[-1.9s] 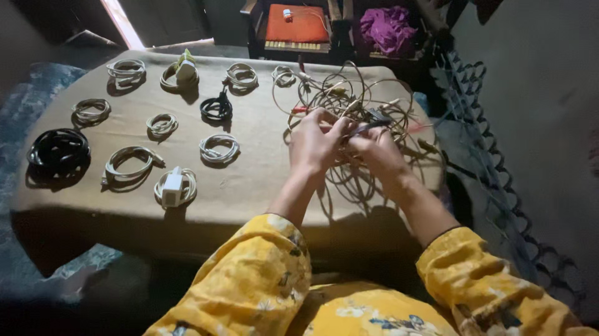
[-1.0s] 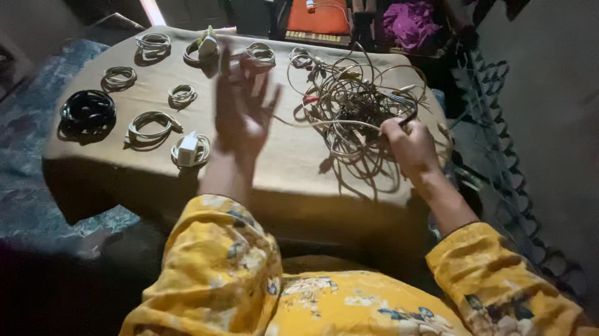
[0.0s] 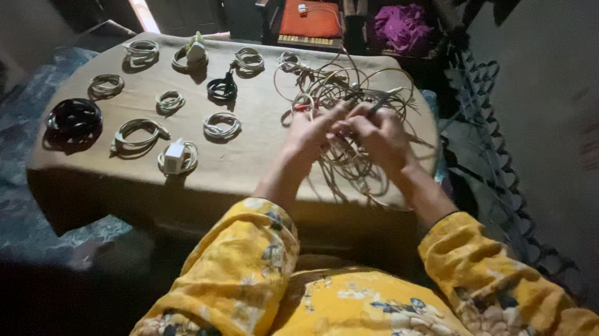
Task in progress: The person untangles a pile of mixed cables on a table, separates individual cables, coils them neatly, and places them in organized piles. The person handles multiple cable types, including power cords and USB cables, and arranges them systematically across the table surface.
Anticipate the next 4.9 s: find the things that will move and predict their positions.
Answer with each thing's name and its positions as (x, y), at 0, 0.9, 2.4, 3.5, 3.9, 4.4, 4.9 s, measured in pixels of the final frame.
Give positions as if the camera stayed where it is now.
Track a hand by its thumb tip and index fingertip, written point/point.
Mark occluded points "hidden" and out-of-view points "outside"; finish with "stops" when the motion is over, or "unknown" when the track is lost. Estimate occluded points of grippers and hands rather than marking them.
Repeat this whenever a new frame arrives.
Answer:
beige USB cable with green tape: (307, 103) (329, 105) (272, 169) (299, 150) (276, 135) (294, 142) (301, 126)
tangled bunch of mixed cables: (348, 117) (347, 117) (334, 115) stops
left hand: (339, 108)/(334, 126) (349, 127)/(342, 124) (274, 141)/(286, 163) (277, 141)/(287, 159) (200, 111)/(211, 99) (281, 138)/(291, 136) (265, 111)/(296, 107)
right hand: (354, 121)/(345, 125) (355, 117)/(350, 125) (342, 188)/(351, 188) (308, 155)/(309, 151) (320, 162)/(325, 155) (311, 137)/(308, 147) (320, 126)/(324, 132)

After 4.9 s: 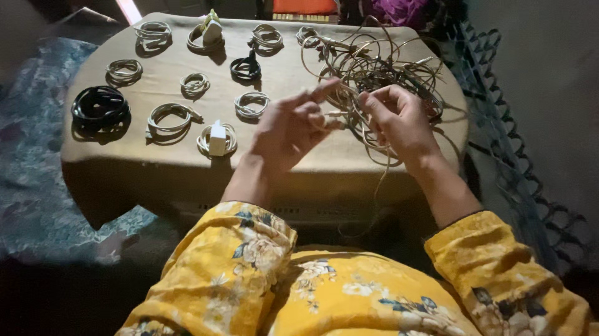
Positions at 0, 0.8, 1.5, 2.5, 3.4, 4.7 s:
beige USB cable with green tape: (343, 99) (328, 105) (328, 92) (340, 121) (297, 97) (299, 104)
left hand: (307, 84)/(339, 79) (323, 88)/(329, 98) (286, 88)/(309, 80) (341, 109)/(341, 120) (275, 87)/(291, 71) (282, 79)/(299, 70)
right hand: (363, 98)/(365, 105) (335, 129)/(332, 139) (354, 110)/(359, 108) (345, 123)/(348, 125) (352, 129)/(345, 135) (331, 150)/(323, 153)

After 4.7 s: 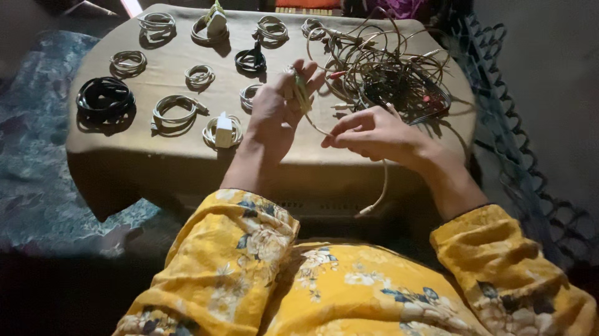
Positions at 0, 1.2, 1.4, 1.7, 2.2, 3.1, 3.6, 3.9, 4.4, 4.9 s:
beige USB cable with green tape: (302, 97) (322, 99) (329, 101) (335, 109) (341, 103) (347, 99) (332, 107) (341, 97) (335, 92) (329, 87)
left hand: (286, 72)/(302, 63) (306, 71)/(319, 76) (309, 79)/(322, 86) (316, 81)/(330, 90) (312, 73)/(327, 87) (327, 70)/(342, 93) (322, 84)/(330, 102) (313, 71)/(325, 84) (319, 64)/(337, 75) (305, 79)/(324, 88)
right hand: (335, 143)/(327, 147) (353, 123)/(345, 120) (368, 104)/(376, 87) (350, 98)/(357, 73) (344, 110)/(337, 103) (365, 88)/(356, 91) (355, 108)/(349, 106) (352, 97)/(346, 101) (357, 89)/(349, 87) (357, 74)/(350, 81)

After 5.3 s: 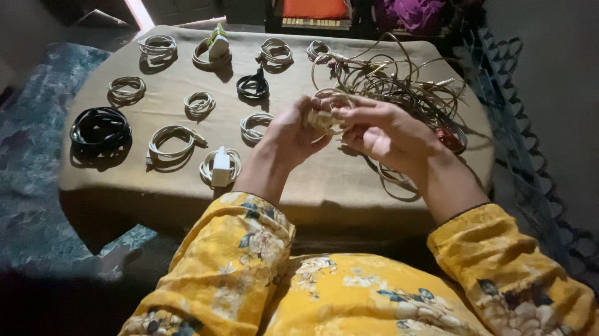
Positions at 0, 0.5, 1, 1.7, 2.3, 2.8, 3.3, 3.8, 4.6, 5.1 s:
beige USB cable with green tape: (329, 112) (320, 135) (296, 157) (273, 164) stops
tangled bunch of mixed cables: (401, 95) (401, 95) (401, 95) (371, 103) (402, 102) (400, 101) (399, 106) (389, 108) (410, 110) (413, 104)
left hand: (313, 100)/(322, 104) (301, 112)/(317, 128) (280, 150)/(270, 158) (335, 132)/(329, 130) (384, 109)/(371, 107) (396, 139)/(378, 107) (385, 111)/(381, 97) (406, 133)/(388, 129) (405, 99)/(401, 98) (437, 96)/(442, 87)
right hand: (345, 113)/(331, 101) (338, 141)/(337, 134) (317, 162)/(317, 156) (394, 133)/(387, 130) (435, 96)/(442, 89) (426, 108)/(435, 101) (406, 116)/(416, 120) (438, 91)/(431, 94) (460, 91)/(455, 104) (449, 94)/(448, 95)

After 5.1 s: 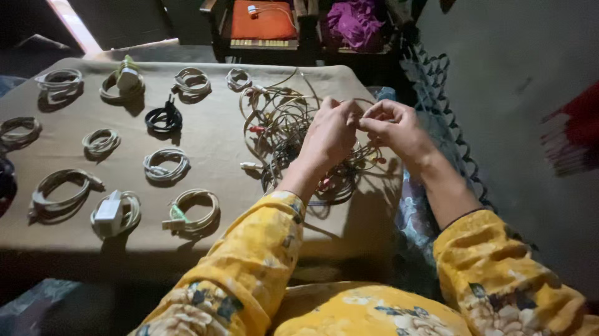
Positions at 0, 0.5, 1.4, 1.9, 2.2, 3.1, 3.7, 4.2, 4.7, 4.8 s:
tangled bunch of mixed cables: (307, 145) (319, 147) (304, 145) (318, 143) (323, 143) (327, 156) stops
left hand: (351, 124)/(356, 114) (338, 111)/(334, 112) (355, 139)/(345, 125) (317, 102)/(315, 92) (319, 83)/(312, 65) (329, 108)/(305, 80) (294, 95)/(280, 93) (319, 103)/(298, 101) (331, 109)/(312, 104) (324, 112)/(302, 112)
right hand: (361, 122)/(362, 122) (357, 124)/(360, 125) (344, 116)/(338, 121) (341, 120)/(332, 109) (345, 100)/(336, 86) (334, 106)/(331, 112) (380, 96)/(367, 108) (341, 109)/(351, 102) (357, 103)/(359, 108) (379, 99)/(370, 111)

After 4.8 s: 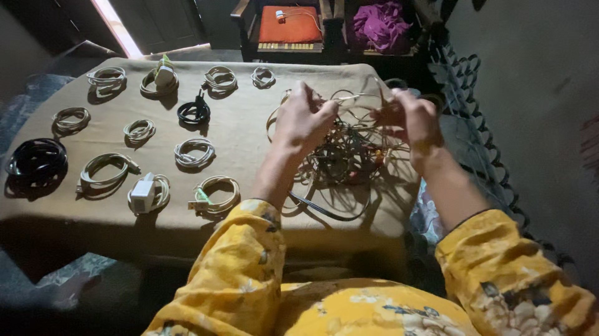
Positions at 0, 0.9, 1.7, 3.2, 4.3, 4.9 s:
tangled bunch of mixed cables: (342, 147) (342, 149) (337, 152) (342, 149) (349, 90) (329, 116)
left hand: (338, 105)/(317, 105) (360, 85)/(363, 93) (362, 130)/(359, 137) (337, 115)/(336, 104) (332, 13)/(354, 9) (321, 113)/(325, 117)
right hand: (394, 93)/(384, 105) (383, 103)/(378, 114) (368, 118)/(366, 122) (361, 98)/(361, 102) (366, 61)/(367, 35) (349, 91)/(341, 85)

